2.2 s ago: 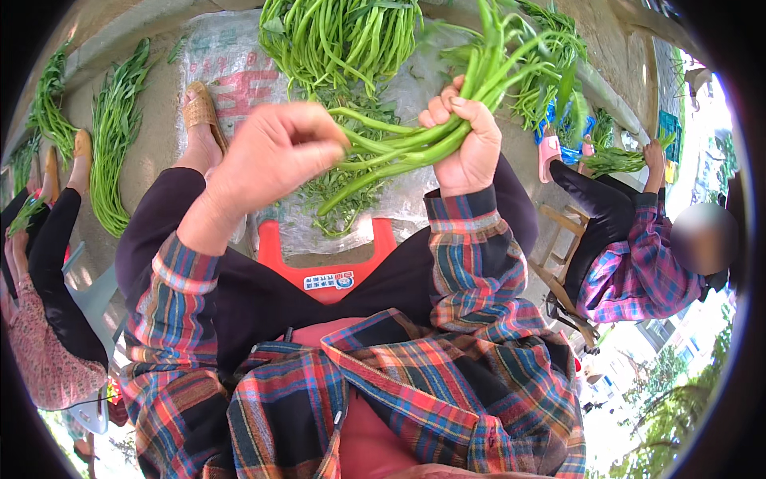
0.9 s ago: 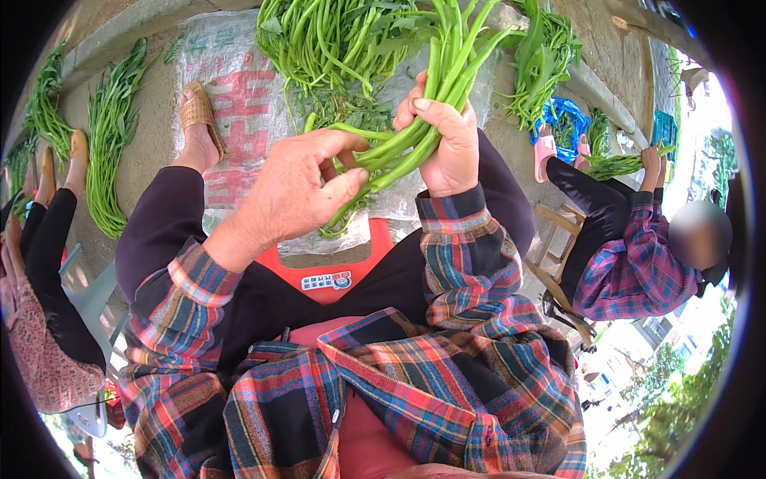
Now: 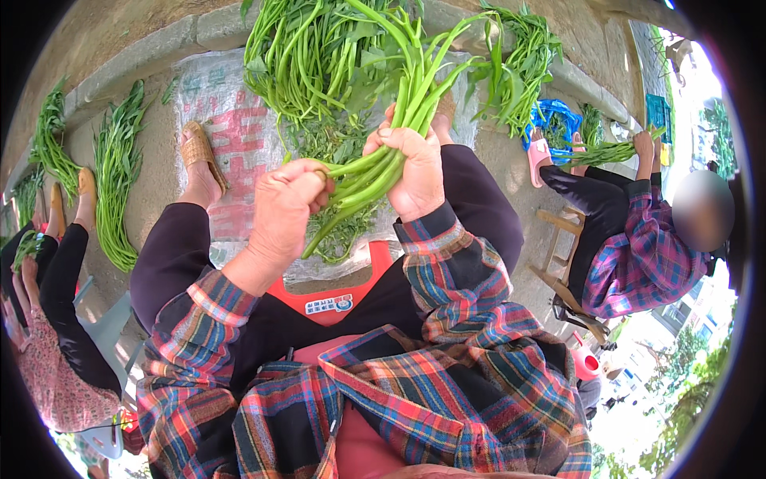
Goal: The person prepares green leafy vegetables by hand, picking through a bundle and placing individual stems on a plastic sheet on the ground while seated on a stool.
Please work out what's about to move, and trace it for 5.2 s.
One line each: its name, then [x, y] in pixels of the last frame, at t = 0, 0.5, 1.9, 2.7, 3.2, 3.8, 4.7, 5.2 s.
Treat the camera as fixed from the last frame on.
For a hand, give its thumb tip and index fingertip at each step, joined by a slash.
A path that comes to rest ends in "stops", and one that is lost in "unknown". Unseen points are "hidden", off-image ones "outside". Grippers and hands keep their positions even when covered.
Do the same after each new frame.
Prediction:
small bunch of water spinach: [407, 120] [411, 121] [326, 122] hidden [150, 180] [168, 193] [174, 94] [174, 94]
left hand: [317, 178]/[325, 185] [348, 253]/[331, 245] [299, 118]/[324, 110] unknown
right hand: [389, 130]/[395, 111] [400, 126]/[408, 103] [299, 172]/[314, 107] [317, 177]/[310, 143] [301, 226]/[286, 204] [281, 230]/[264, 209] [313, 223]/[301, 206] [347, 224]/[337, 199]

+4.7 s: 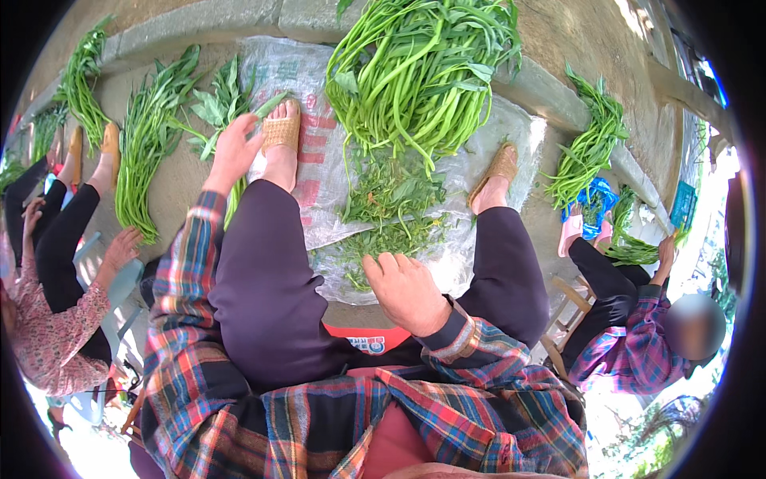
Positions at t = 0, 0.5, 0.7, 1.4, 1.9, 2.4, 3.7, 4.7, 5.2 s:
left hand: [264, 134]/[254, 115] [349, 75]/[331, 54] [354, 65]/[336, 50] [339, 89]/[320, 90] [338, 51]/[333, 49] [328, 88]/[318, 91] [319, 99]/[321, 98] [360, 77]/[349, 66] [352, 79]/[352, 77]
right hand: [381, 281]/[374, 263] [413, 291]/[409, 266] [418, 294]/[411, 265] [417, 293]/[410, 264] [414, 294]/[406, 264] [415, 292]/[407, 263] [416, 292]/[409, 263] stops

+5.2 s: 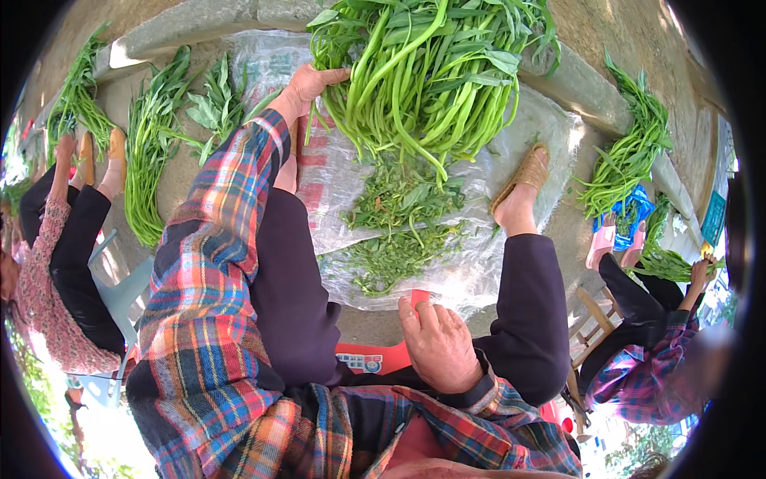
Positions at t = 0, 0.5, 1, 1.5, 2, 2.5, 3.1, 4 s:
thick bunch of water spinach: [332, 62] [316, 66] [313, 72] [343, 69] [334, 58] [289, 11] [287, 213] [469, 174]
left hand: [349, 70]/[351, 68] [334, 74]/[343, 74] [329, 85]/[330, 70] [358, 90]/[356, 67] [347, 68]/[351, 59] [329, 28]/[335, 15] [355, 241]/[347, 209] [490, 241]/[457, 196]
right hand: [416, 331]/[410, 301] [411, 330]/[405, 302] [407, 334]/[402, 303] [391, 341]/[392, 322] [389, 341]/[390, 323] [402, 306]/[406, 302] [449, 283]/[461, 256] [427, 290]/[456, 229]

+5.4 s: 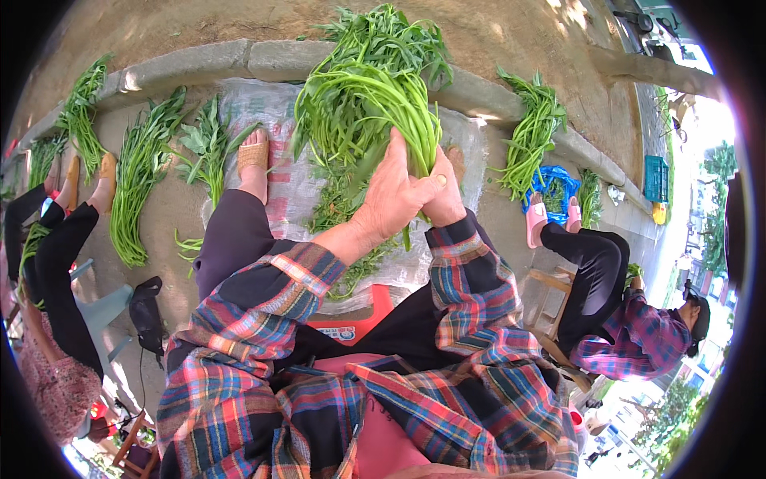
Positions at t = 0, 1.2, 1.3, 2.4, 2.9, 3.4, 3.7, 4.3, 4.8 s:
thick bunch of water spinach: [413, 120] [436, 135] [435, 135] [438, 139] [441, 135] [437, 134] [445, 131] [440, 134] [432, 134]
left hand: [443, 177]/[417, 123] [418, 144]/[410, 128] [415, 142]/[406, 127] [378, 153]/[380, 147] [371, 154]/[372, 150] [354, 126]/[356, 124] [364, 172]/[368, 148] [406, 151]/[396, 132] [407, 145]/[408, 147]
right hand: [394, 168]/[404, 133] [424, 172]/[416, 145] [423, 172]/[416, 146] [425, 174]/[423, 149] [428, 170]/[425, 141] [427, 171]/[422, 140] [434, 169]/[426, 137] [429, 169]/[423, 138] [420, 173]/[415, 148]

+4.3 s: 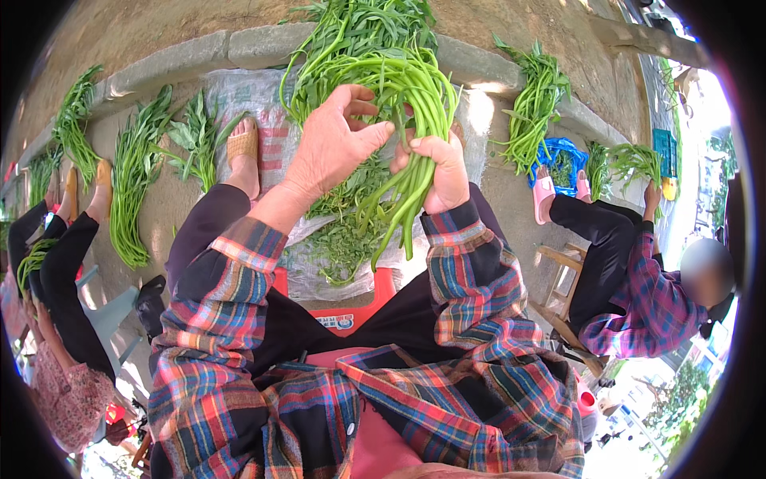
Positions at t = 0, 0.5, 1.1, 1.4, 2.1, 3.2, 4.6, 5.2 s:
thick bunch of water spinach: [425, 102] [415, 103] [425, 104] [429, 103] [418, 106] stops
left hand: [387, 123]/[377, 104] [387, 117]/[391, 119] [356, 116]/[359, 116] [336, 99]/[336, 99] [379, 109]/[381, 109] [344, 99]/[349, 101] [363, 109]/[364, 109] [353, 164]/[353, 149]
right hand: [414, 142]/[407, 109] [405, 146]/[398, 120] [411, 147]/[407, 114] [417, 144]/[408, 111] [406, 147]/[401, 116] [400, 151]/[396, 120] stops

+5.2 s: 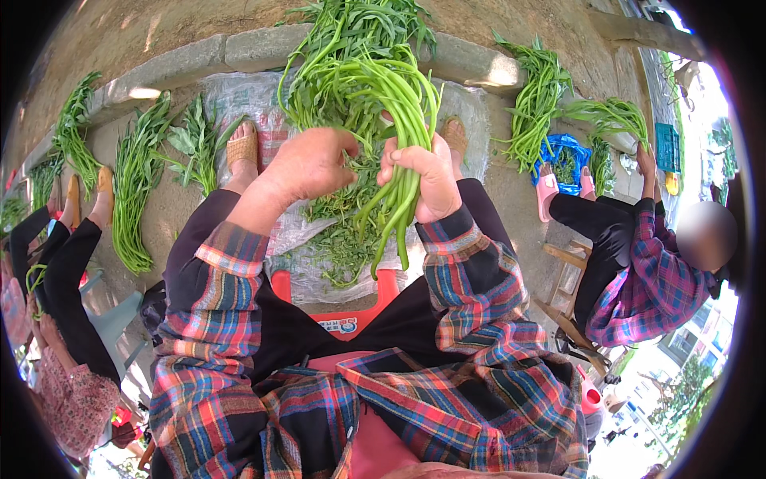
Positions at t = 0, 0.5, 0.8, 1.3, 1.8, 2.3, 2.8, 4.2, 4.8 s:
thick bunch of water spinach: [407, 108] [401, 109] [396, 111] [388, 111] [386, 111] [361, 116] [333, 127] [261, 71] [258, 72]
left hand: [348, 167]/[348, 151] [366, 105]/[368, 95] [367, 109]/[366, 102] [363, 106]/[364, 99] [337, 113]/[339, 108] [373, 112]/[372, 128] [345, 117]/[348, 114] [277, 71]/[292, 69] [281, 70]/[287, 72]
right hand: [397, 152]/[393, 125] [393, 154]/[389, 127] [388, 155]/[385, 129] [382, 159]/[381, 131] [381, 161]/[377, 126] [367, 170]/[387, 114] [344, 182]/[362, 117] [365, 150]/[358, 126] [370, 145]/[366, 145]

